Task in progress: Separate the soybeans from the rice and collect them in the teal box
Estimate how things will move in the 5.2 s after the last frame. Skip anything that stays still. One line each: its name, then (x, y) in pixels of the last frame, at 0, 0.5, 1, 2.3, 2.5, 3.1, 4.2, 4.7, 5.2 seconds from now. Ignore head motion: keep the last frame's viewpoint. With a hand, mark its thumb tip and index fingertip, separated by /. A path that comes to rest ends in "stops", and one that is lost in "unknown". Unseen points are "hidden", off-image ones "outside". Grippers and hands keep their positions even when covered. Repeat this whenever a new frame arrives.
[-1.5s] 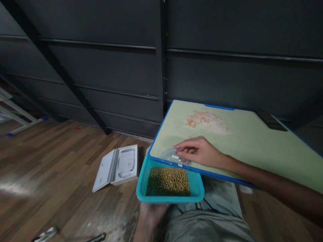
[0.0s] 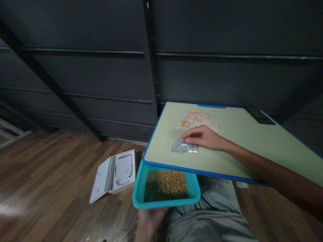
teal plastic box: (167, 187) (182, 190) (187, 190) (177, 187) (176, 187) (173, 186) (172, 186) (168, 185) (157, 185)
clear plastic protractor: (184, 147) (184, 150) (201, 157) (189, 128) (192, 125) (202, 124) (179, 121) (174, 125) (167, 125)
left hand: (152, 185)/(154, 178) (167, 188)/(170, 177) (169, 185)/(173, 178) (161, 187)/(163, 177) (160, 187)/(162, 177) (158, 186)/(160, 180) (156, 188)/(156, 182) (153, 187)/(152, 183) (143, 188)/(144, 177)
right hand: (185, 142)/(181, 140) (185, 145)/(180, 143) (205, 154)/(199, 150) (189, 124)/(186, 124) (193, 122)/(190, 121) (205, 119)/(200, 117) (181, 117)/(177, 115) (175, 120)/(170, 119) (166, 119)/(162, 119)

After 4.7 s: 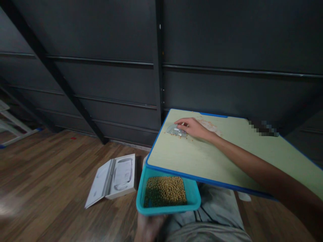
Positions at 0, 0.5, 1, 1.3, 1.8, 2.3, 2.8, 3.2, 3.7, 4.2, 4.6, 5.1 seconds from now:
teal plastic box: (168, 192) (157, 191) (159, 192) (160, 190) (163, 190) (164, 191) (164, 192) (165, 192) (167, 191) (167, 191) (165, 192) (164, 191)
clear plastic protractor: (177, 131) (171, 130) (167, 142) (163, 159) (177, 139) (192, 131) (189, 134) (187, 138) (179, 156) (175, 164) (169, 146) (184, 131)
left hand: (153, 193)/(153, 188) (143, 193)/(145, 181) (144, 192)/(146, 183) (147, 191)/(150, 184) (148, 190)/(154, 183) (151, 192)/(154, 185) (150, 193)/(152, 182) (150, 193)/(152, 184) (152, 189)/(156, 184) (154, 187)/(158, 182) (149, 193)/(152, 183) (147, 192)/(150, 182)
right hand: (178, 126)/(174, 126) (170, 125)/(166, 124) (167, 136)/(161, 136) (165, 151)/(159, 151) (180, 134)/(175, 132) (194, 127)/(190, 126) (191, 130)/(187, 129) (189, 133)/(184, 132) (180, 153)/(176, 150) (177, 161)/(172, 157) (171, 143)/(167, 140) (186, 129)/(184, 127)

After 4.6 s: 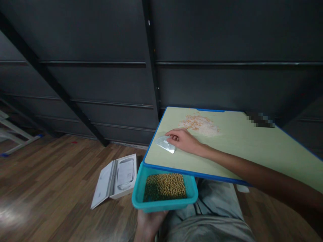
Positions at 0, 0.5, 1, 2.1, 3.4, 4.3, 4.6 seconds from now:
clear plastic protractor: (166, 144) (180, 128) (190, 125) (194, 125) (190, 128) (187, 130) (187, 131)
right hand: (168, 140)/(164, 138) (183, 126)/(180, 124) (194, 122)/(192, 121) (195, 120)/(191, 119) (192, 123)/(188, 123) (189, 125)/(184, 124) (190, 126)/(185, 125)

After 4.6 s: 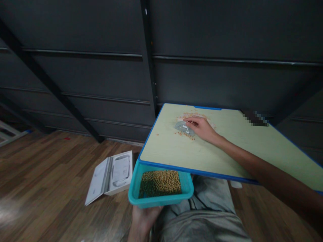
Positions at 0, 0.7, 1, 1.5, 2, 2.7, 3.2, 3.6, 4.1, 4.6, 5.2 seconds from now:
teal plastic box: (160, 184) (161, 184) (161, 184) (160, 183) (160, 184) (162, 183) (166, 185) (166, 185) (166, 185) (180, 189) (185, 189)
clear plastic protractor: (184, 128) (179, 131) (177, 132) (165, 150) (162, 130) (171, 143) (192, 130) (189, 133) (187, 137) (187, 145) (193, 157)
left hand: (146, 186)/(148, 179) (146, 186)/(148, 180) (146, 185)/(149, 178) (146, 185)/(150, 180) (145, 186)/(148, 180) (147, 185)/(151, 179) (150, 184)/(157, 177) (150, 184)/(156, 177) (152, 183)/(158, 177) (163, 187)/(168, 179) (168, 184)/(177, 178)
right hand: (187, 123)/(182, 122) (181, 126)/(176, 124) (178, 127)/(173, 125) (167, 145)/(162, 143) (161, 124)/(157, 124) (172, 137)/(166, 136) (193, 125)/(189, 124) (191, 128)/(186, 127) (189, 131)/(184, 130) (188, 139)/(182, 138) (196, 151)/(187, 149)

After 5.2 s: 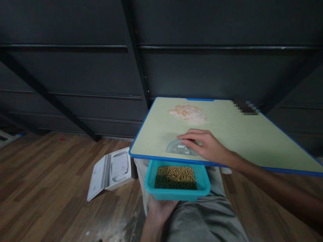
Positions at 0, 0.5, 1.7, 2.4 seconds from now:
clear plastic protractor: (181, 148) (187, 134) (187, 142) (174, 130)
right hand: (184, 142)/(175, 141) (189, 129)/(184, 128) (190, 138)/(183, 136) (176, 126)/(172, 125)

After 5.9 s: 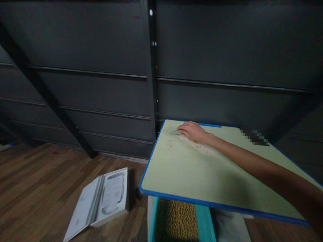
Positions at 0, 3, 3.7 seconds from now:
clear plastic protractor: (177, 132) (170, 137) (152, 190)
right hand: (180, 131)/(177, 132) (173, 134)/(170, 135) (156, 193)/(146, 194)

